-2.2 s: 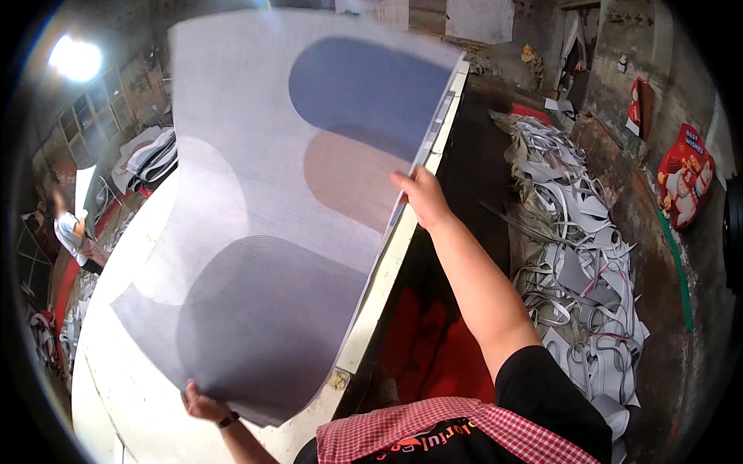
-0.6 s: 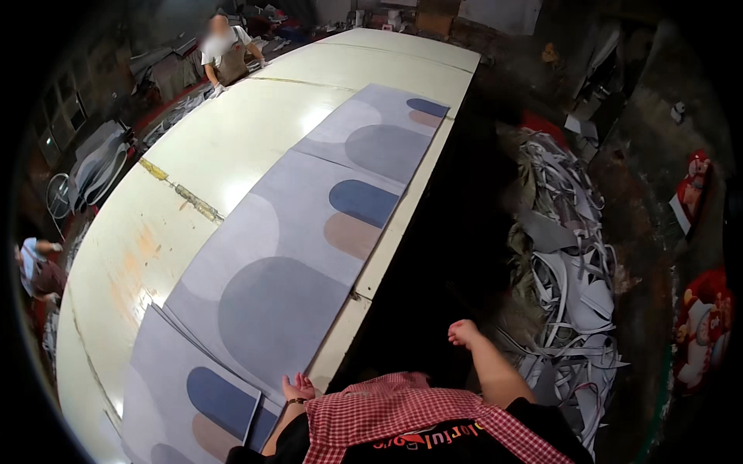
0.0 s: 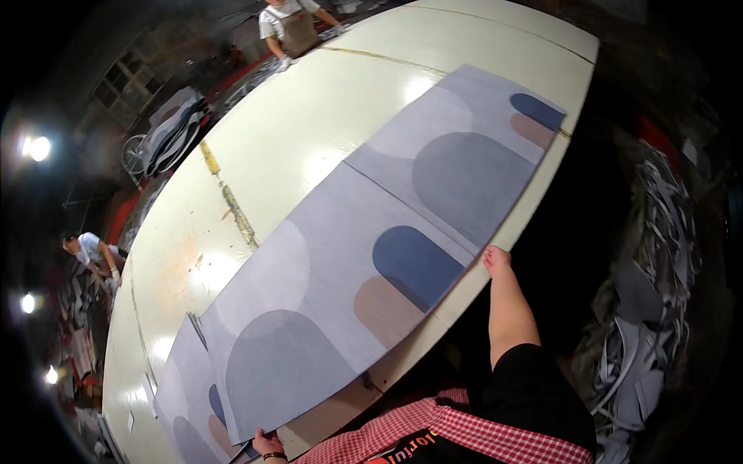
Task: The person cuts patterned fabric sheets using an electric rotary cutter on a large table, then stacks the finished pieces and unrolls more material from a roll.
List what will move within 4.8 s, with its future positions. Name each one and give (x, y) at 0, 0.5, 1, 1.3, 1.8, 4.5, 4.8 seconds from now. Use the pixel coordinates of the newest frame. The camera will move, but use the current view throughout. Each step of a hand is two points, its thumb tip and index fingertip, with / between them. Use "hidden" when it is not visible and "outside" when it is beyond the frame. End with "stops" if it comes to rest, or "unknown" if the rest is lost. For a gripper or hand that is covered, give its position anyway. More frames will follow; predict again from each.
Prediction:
grey arch-patterned mat: (189, 400) (189, 400) (189, 400) (189, 400) (196, 423) hidden hidden
grey arch-patterned mat: (325, 296) (318, 304) (316, 411) (328, 403) (317, 356) hidden hidden
grey arch-patterned mat: (464, 151) (451, 109) (309, 317) (302, 324) (325, 281) (122, 402) (97, 288)
left hand: (257, 429)/(257, 426) (288, 426)/(287, 426) (262, 437)/(279, 422) (271, 418)/(270, 417) (231, 421)/(227, 417) unknown
right hand: (486, 247)/(487, 248) (416, 138)/(418, 145) (312, 434)/(313, 437) (406, 359)/(410, 365) (410, 310)/(408, 311) (159, 453)/(157, 443) (97, 286)/(99, 269)

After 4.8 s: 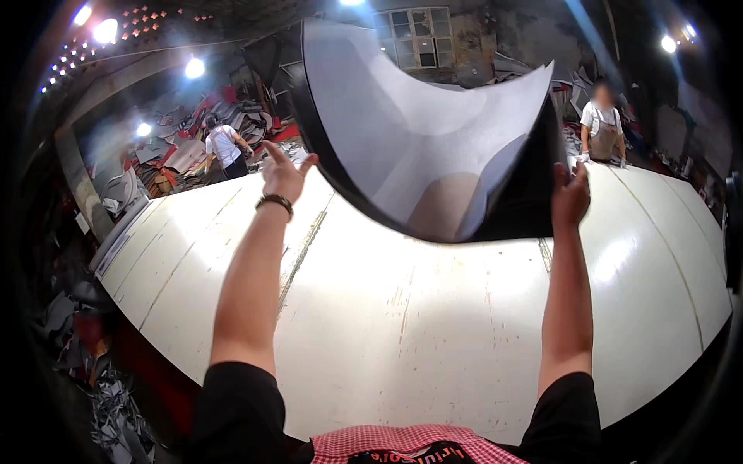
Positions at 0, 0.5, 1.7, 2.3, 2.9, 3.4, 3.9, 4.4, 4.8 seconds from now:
grey arch-patterned mat: (430, 151) (445, 179) stops
grey rectangular fabric offcut: (266, 265) (266, 265) (266, 265) (235, 342) hidden hidden hidden hidden hidden
left hand: (310, 160)/(271, 135) (299, 350)/(295, 343) (274, 307)/(266, 301) (247, 376)/(245, 375) unknown
right hand: (562, 178)/(575, 175) (411, 375)/(420, 358) (368, 390)/(381, 354) (370, 379)/(381, 343) (404, 417)/(406, 415) (446, 438)/(452, 429) (458, 442)/(464, 434) (404, 445)/(406, 439) outside/(335, 463)

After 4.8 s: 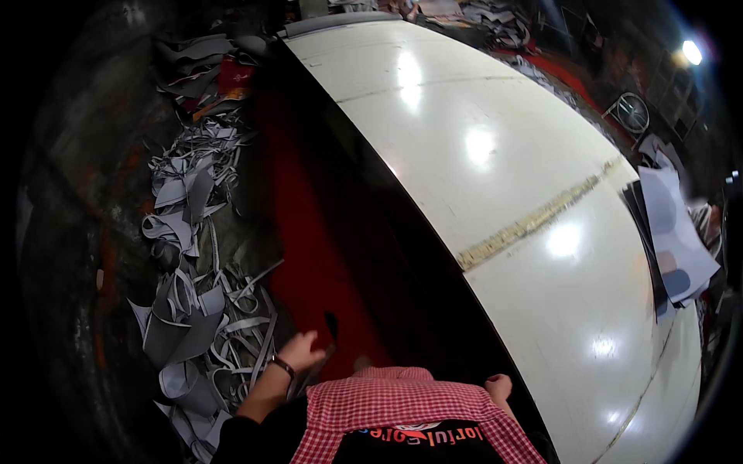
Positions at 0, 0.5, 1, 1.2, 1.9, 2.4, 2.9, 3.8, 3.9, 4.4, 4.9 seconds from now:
small grey fabric square: hidden (316, 64) (316, 64) (316, 64) (316, 64) (316, 64) (320, 69) (280, 86) (277, 86) hidden hidden
left hand: (327, 356)/(320, 332) (275, 290)/(273, 278) (227, 272)/(223, 273) (227, 257)/(224, 260) (245, 126)/(244, 126) (288, 81)/(290, 79) (316, 72)/(316, 70) (280, 85)/(283, 86) (280, 84)/(282, 85) (281, 105)/(288, 109) (313, 115)/(318, 119)
right hand: (488, 383)/(488, 383) (403, 300)/(410, 298) (348, 194)/(353, 195) (330, 181)/(334, 182) (319, 135)/(324, 138) (320, 103)/(324, 106) (304, 106)/(305, 110) (272, 110)/(280, 117) (269, 99)/(279, 102) (201, 168)/(203, 168) (245, 174)/(244, 174)

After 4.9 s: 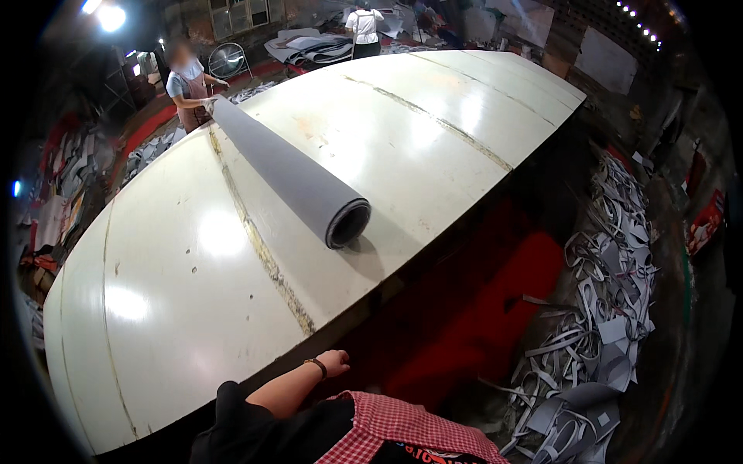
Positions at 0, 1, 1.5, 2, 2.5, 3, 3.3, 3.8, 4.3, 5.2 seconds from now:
roll of grey patterned fabric: (290, 172) (290, 172) (290, 172) (290, 172) (255, 203) (258, 190) (270, 190) (314, 208) (353, 203) (240, 279)
left hand: (348, 368)/(346, 361) (408, 226)/(399, 223) (366, 227)/(366, 233) (354, 237)/(358, 240) (333, 265)/(335, 266) (311, 259)/(316, 260) (304, 252)/(314, 253) (362, 309)/(371, 312) (340, 296)/(344, 298) (404, 380)/(394, 373)
right hand: (477, 426)/(474, 429) (523, 282)/(522, 280) (534, 280)/(533, 281) (465, 186)/(465, 182) (437, 172)/(438, 169) (427, 155)/(432, 160) (435, 143)/(437, 149) (494, 177)/(493, 180) (501, 161)/(501, 166) (366, 342)/(365, 347)

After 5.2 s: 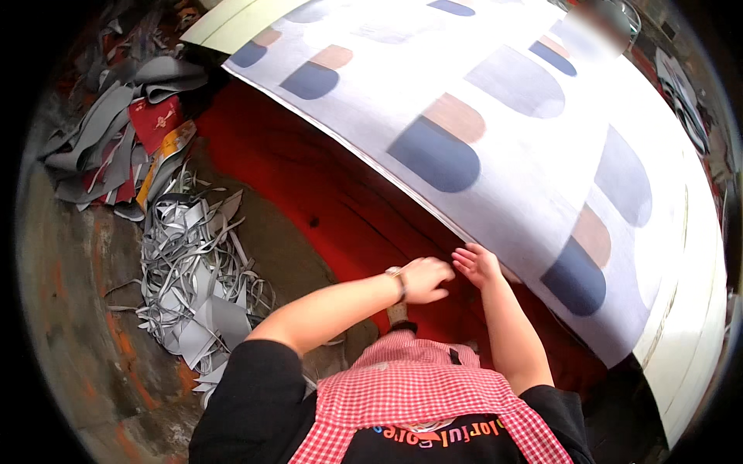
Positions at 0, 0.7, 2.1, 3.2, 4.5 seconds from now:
yellow electric rotary cutter: hidden hidden (309, 215) (629, 18) (644, 145)
left hand: (442, 294)/(448, 280) (330, 290)/(328, 291) (287, 254)/(293, 259) (370, 164)/(365, 164) (539, 153)/(518, 112)
right hand: (472, 244)/(465, 244) (387, 173)/(396, 176) (314, 229)/(314, 236) (614, 42)/(606, 27) (663, 158)/(656, 149)

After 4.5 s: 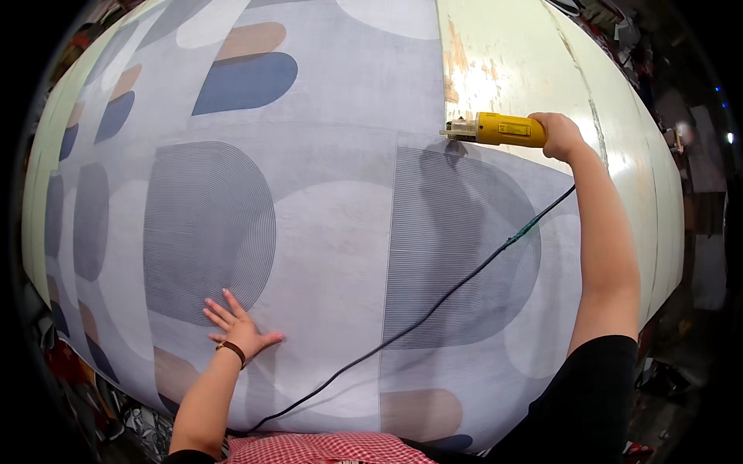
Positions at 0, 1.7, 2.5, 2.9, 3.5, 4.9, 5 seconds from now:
yellow electric rotary cutter: (499, 129) (490, 127) (488, 125) (488, 126) (481, 126) (474, 128) (474, 126)
right hand: (553, 144)/(532, 126) (541, 140)/(520, 117) (540, 136)/(517, 115) (540, 137)/(518, 114) (531, 146)/(510, 122) (518, 154)/(504, 129) (518, 154)/(504, 129)

